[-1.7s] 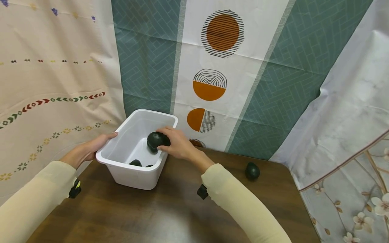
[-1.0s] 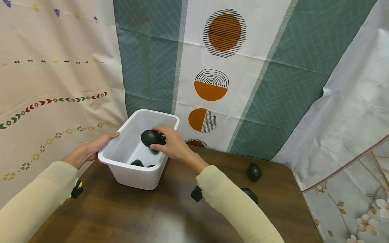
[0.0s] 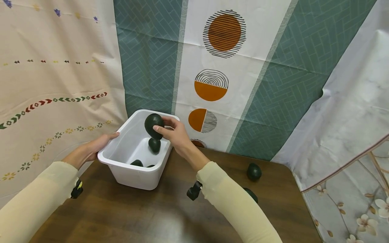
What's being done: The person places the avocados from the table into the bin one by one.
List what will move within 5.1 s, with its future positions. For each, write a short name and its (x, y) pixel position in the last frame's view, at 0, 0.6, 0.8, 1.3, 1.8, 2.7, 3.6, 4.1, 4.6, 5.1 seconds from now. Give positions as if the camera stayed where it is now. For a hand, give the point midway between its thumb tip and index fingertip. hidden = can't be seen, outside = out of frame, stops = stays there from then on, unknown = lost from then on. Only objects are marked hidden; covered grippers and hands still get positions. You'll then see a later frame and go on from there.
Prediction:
dark green avocado: (154, 126) (156, 127) (156, 127) (157, 128) (162, 149) stops
right hand: (154, 123) (156, 123) (156, 124) (157, 125) (158, 127) (165, 131) (181, 135) (189, 135) (196, 138) (204, 142)

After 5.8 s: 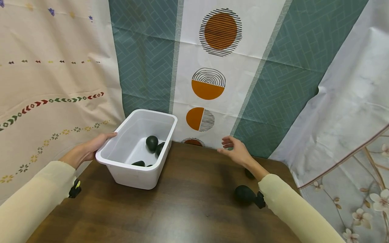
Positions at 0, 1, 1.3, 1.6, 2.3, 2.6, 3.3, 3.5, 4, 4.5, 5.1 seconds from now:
right hand: (218, 144) (236, 148) (241, 150) (243, 154) (248, 160) (252, 162) (251, 165) (249, 166) (246, 169) stops

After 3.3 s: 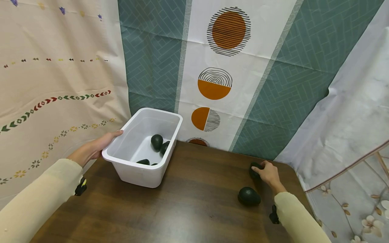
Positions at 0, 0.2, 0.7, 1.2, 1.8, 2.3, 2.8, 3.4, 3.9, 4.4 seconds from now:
dark green avocado: (257, 171) (255, 170) (252, 171) (252, 171) (252, 172) (252, 172) (244, 169) (227, 169) (216, 167) (207, 164)
right hand: (256, 167) (255, 168) (252, 171) (251, 171) (252, 171) (251, 170) (242, 168) (225, 168) (214, 165) (206, 163)

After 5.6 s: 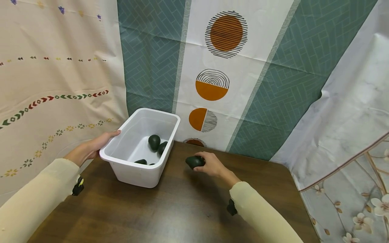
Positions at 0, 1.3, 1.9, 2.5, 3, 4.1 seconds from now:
dark green avocado: (196, 162) (195, 152) (191, 150) (184, 149) (177, 149) (165, 146)
right hand: (192, 162) (190, 149) (184, 147) (175, 145) (166, 144) (155, 143)

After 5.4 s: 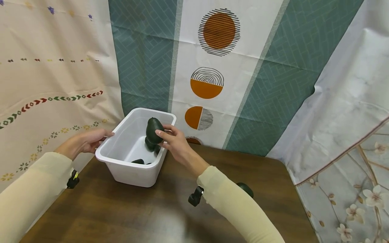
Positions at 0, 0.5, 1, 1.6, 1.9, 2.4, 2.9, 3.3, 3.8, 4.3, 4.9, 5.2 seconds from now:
dark green avocado: (155, 131) (155, 133) (155, 135) (157, 137) (123, 159) stops
right hand: (155, 130) (155, 131) (154, 134) (157, 136) (157, 137) (161, 137) (170, 142) (180, 148) (194, 154) (200, 157) (209, 164) (214, 167)

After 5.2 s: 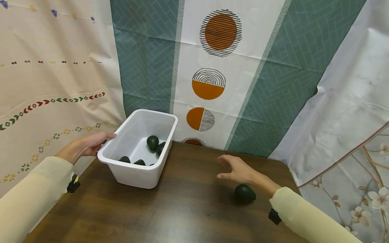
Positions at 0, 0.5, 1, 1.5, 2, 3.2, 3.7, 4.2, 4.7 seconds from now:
right hand: (216, 168) (224, 176) (232, 184) (238, 190) (240, 192) (236, 188) (235, 188) stops

